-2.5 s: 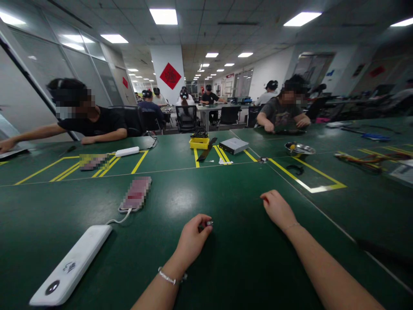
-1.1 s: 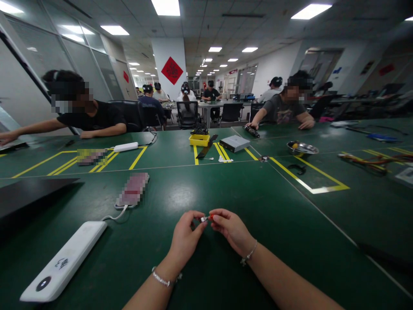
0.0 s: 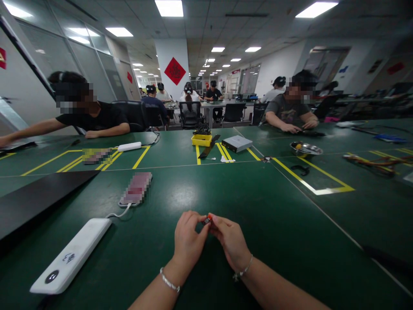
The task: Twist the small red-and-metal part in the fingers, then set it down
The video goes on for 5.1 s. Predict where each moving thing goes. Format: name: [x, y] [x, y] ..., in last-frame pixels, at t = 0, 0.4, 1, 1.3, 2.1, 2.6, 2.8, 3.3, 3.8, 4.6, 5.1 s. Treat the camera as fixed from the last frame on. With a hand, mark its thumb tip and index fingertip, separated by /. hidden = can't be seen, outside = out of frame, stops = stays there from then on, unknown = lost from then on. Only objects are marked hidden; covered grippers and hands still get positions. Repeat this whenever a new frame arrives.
small metal connector: [208, 221] [207, 221] [207, 221] [234, 199] [294, 203] [294, 203] hidden hidden hidden [203, 216] [205, 217]
small red cap: [210, 218] [210, 217] [209, 219] [236, 198] [298, 202] [298, 202] [298, 202] [298, 202] [298, 202] [250, 208] [215, 212]
left hand: [207, 223]/[206, 221] [207, 223]/[206, 221] [207, 222]/[205, 221] [206, 223]/[204, 211] [203, 224]/[204, 212] [206, 229]/[208, 215] [206, 229]/[208, 216] [206, 229]/[208, 216] [209, 222]/[212, 224] [205, 221]/[205, 216] [206, 221]/[206, 217]
right hand: [214, 217]/[208, 217] [214, 217]/[207, 216] [212, 219]/[206, 217] [239, 197]/[237, 195] [252, 198]/[249, 190] [255, 202]/[250, 192] [297, 203]/[288, 194] [291, 197]/[289, 194] [211, 226]/[206, 223] [275, 201]/[268, 200] [224, 217]/[220, 208]

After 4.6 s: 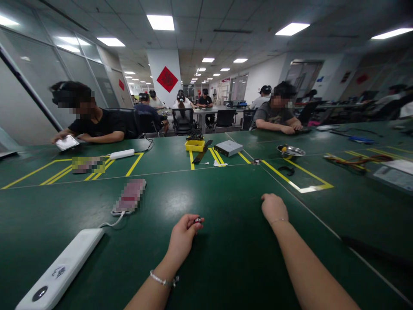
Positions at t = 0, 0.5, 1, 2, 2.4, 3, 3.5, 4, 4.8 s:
small metal connector: [198, 220] [200, 221] [199, 219] [201, 222] [199, 221] [199, 222] [216, 209] hidden hidden
small red cap: [241, 208] [209, 213] [212, 218] [205, 217] [202, 216] [202, 218] [218, 205] hidden hidden
right hand: [265, 201]/[259, 201] [218, 219]/[214, 211] [214, 212]/[212, 219] [206, 220]/[203, 216] [208, 217]/[201, 216] [205, 220]/[199, 217] [221, 204]/[219, 203] [280, 194]/[279, 194] [272, 191]/[267, 187]

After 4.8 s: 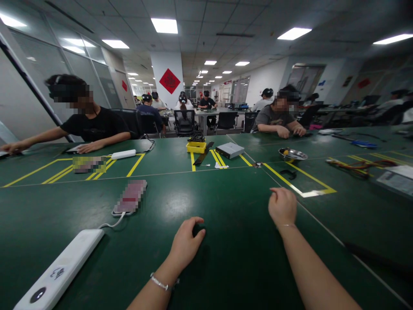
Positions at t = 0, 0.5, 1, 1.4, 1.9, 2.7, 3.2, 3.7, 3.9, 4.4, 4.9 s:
small metal connector: hidden [285, 205] [260, 210] [238, 215] [205, 222] [195, 218] stops
small red cap: hidden [285, 203] [285, 203] [285, 203] [285, 203] [247, 206] [225, 208] [209, 221] stops
left hand: [202, 230]/[203, 221] [203, 233]/[205, 217] [203, 232]/[204, 216] [204, 233]/[206, 218] [204, 226]/[207, 222] [193, 217]/[198, 219] [199, 221]/[198, 217] [199, 223]/[200, 217] [196, 219]/[199, 222] [190, 215]/[195, 228] [197, 222]/[196, 216]
right hand: [273, 195]/[269, 191] [228, 215]/[221, 206] [283, 205]/[277, 200] [280, 198]/[279, 197] [209, 224]/[205, 221] [280, 205]/[277, 202] [227, 206]/[224, 205] [210, 219]/[209, 221] [211, 228]/[207, 221] [210, 218]/[206, 223] [210, 218]/[206, 222]

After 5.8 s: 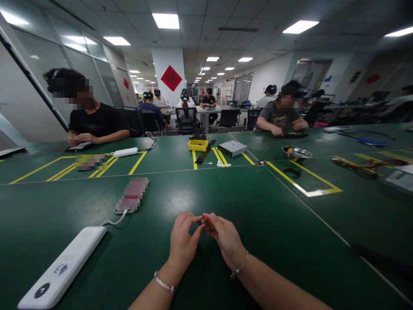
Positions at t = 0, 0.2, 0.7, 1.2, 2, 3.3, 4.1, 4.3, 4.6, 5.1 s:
small metal connector: [201, 221] [201, 220] [211, 214] [246, 208] [288, 201] hidden hidden [202, 217] [198, 216] [198, 215]
small red cap: [206, 218] [204, 218] [212, 212] [247, 207] [291, 202] [291, 202] [291, 202] [291, 202] [273, 201] [246, 199]
left hand: [202, 225]/[202, 220] [200, 225]/[201, 220] [203, 226]/[202, 218] [193, 217]/[195, 214] [204, 229]/[204, 212] [202, 231]/[206, 220] [203, 224]/[207, 226] [200, 220]/[203, 221] [198, 220]/[198, 214] [196, 215]/[198, 215]
right hand: [210, 214]/[203, 218] [209, 215]/[201, 218] [216, 209]/[213, 207] [289, 199]/[287, 199] [206, 231]/[200, 213] [276, 193]/[273, 191] [209, 228]/[198, 219] [237, 204]/[234, 193] [287, 203]/[285, 197] [249, 203]/[245, 201]

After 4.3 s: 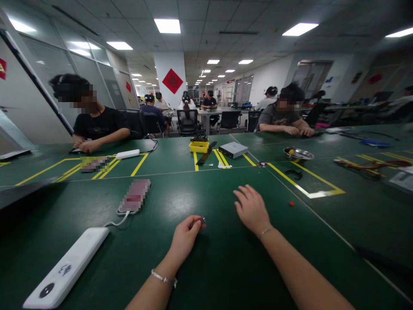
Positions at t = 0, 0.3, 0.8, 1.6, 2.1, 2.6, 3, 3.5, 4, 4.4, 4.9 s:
small metal connector: [203, 219] [199, 218] [199, 217] [201, 222] [200, 218] [202, 221] [200, 220] [201, 220] [249, 196] [266, 199] [288, 203]
small red cap: [292, 204] [274, 203] [248, 201] [208, 218] [207, 221] [207, 219] [203, 216] [203, 218] [251, 194] [267, 198] [290, 203]
left hand: [201, 221]/[204, 223] [200, 221]/[200, 216] [198, 216]/[200, 217] [202, 225]/[202, 221] [199, 219]/[200, 222] [202, 224]/[202, 222] [201, 224]/[200, 221] [201, 225]/[200, 223] [201, 224]/[201, 218] [199, 220]/[200, 220] [200, 223]/[197, 209]
right hand: [239, 206]/[235, 194] [288, 205]/[286, 199] [250, 205]/[246, 202] [210, 218]/[210, 216] [208, 222]/[207, 217] [207, 223]/[204, 217] [205, 226]/[202, 214] [205, 224]/[201, 216] [251, 194]/[250, 194] [290, 200]/[288, 202] [238, 204]/[234, 196]

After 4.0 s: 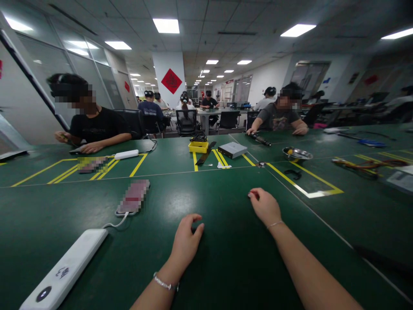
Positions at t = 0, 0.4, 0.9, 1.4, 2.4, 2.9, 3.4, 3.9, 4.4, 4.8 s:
small metal connector: [249, 196] [266, 199] [288, 203] [288, 203] [285, 198] [266, 193] [247, 201] [224, 211] [198, 222] [198, 222]
small red cap: [251, 195] [267, 198] [290, 203] [290, 203] [290, 203] [290, 203] [290, 203] [259, 206] [221, 210] [209, 218]
left hand: [201, 225]/[201, 219] [199, 221]/[200, 220] [200, 223]/[197, 210] [201, 226]/[199, 210] [203, 225]/[204, 217] [205, 225]/[207, 220] [203, 222]/[206, 227] [194, 216]/[199, 218] [201, 223]/[200, 217] [201, 224]/[200, 217]
right hand: [252, 194]/[250, 194] [290, 200]/[288, 202] [238, 204]/[234, 196] [257, 200]/[251, 191] [288, 200]/[285, 198] [268, 195]/[265, 191] [221, 218]/[218, 206] [285, 205]/[282, 205] [224, 207]/[222, 208] [213, 216]/[211, 215]

